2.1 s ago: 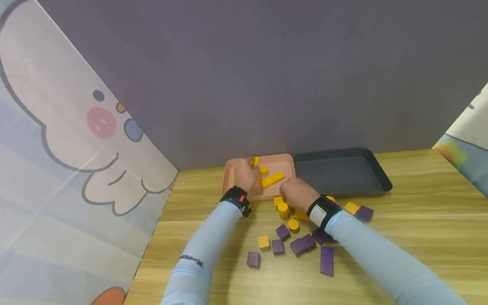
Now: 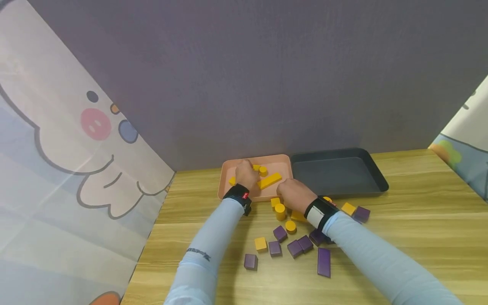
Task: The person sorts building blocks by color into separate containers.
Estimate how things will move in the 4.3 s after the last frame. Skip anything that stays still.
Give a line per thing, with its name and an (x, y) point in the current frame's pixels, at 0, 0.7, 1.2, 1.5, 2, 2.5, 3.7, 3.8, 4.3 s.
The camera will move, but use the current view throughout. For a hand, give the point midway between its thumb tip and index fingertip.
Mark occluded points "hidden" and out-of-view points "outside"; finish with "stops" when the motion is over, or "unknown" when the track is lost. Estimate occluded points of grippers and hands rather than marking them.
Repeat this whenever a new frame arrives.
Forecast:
yellow cube: (348, 208) (348, 208) (348, 208) (348, 208) (348, 208) (344, 206) (343, 199) (343, 193) (306, 169)
left hand: (255, 172) (218, 174) (220, 191) stops
right hand: (283, 204) (285, 204) (282, 201) (288, 197) (325, 191) (344, 214) (346, 203) (345, 197) (305, 172)

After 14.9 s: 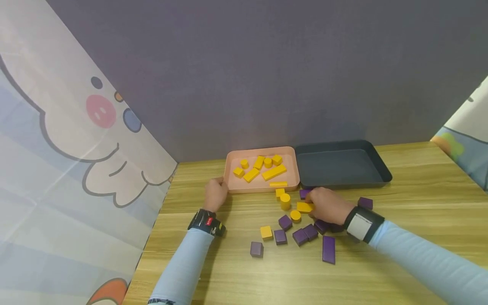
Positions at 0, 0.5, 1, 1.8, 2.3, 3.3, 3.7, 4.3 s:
long yellow rectangular block: (309, 208) (303, 194) (283, 161) (279, 171) (278, 176) (280, 175) stops
right hand: (310, 215) (305, 198) (285, 165) (278, 176) (281, 178) (287, 175) (294, 180) (293, 224)

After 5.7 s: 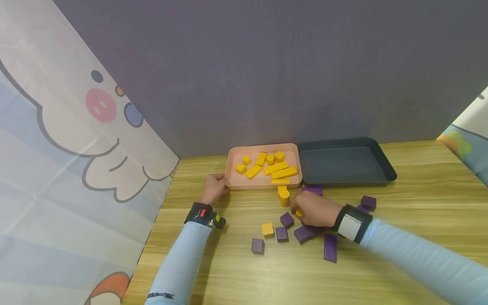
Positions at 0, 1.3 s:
short yellow cylinder: (299, 212) (291, 154)
right hand: (297, 221) (290, 159)

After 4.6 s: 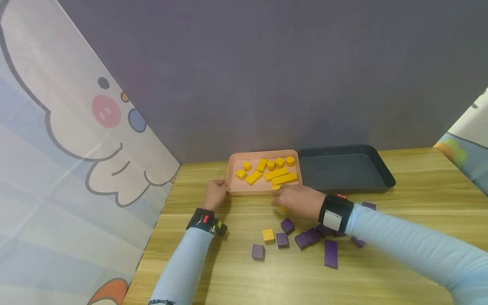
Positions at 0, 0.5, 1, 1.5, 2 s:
tall yellow cylinder: (284, 208) (284, 207) (284, 207) (286, 207) (267, 189)
right hand: (280, 210) (288, 215) (290, 216) (289, 213) (266, 192)

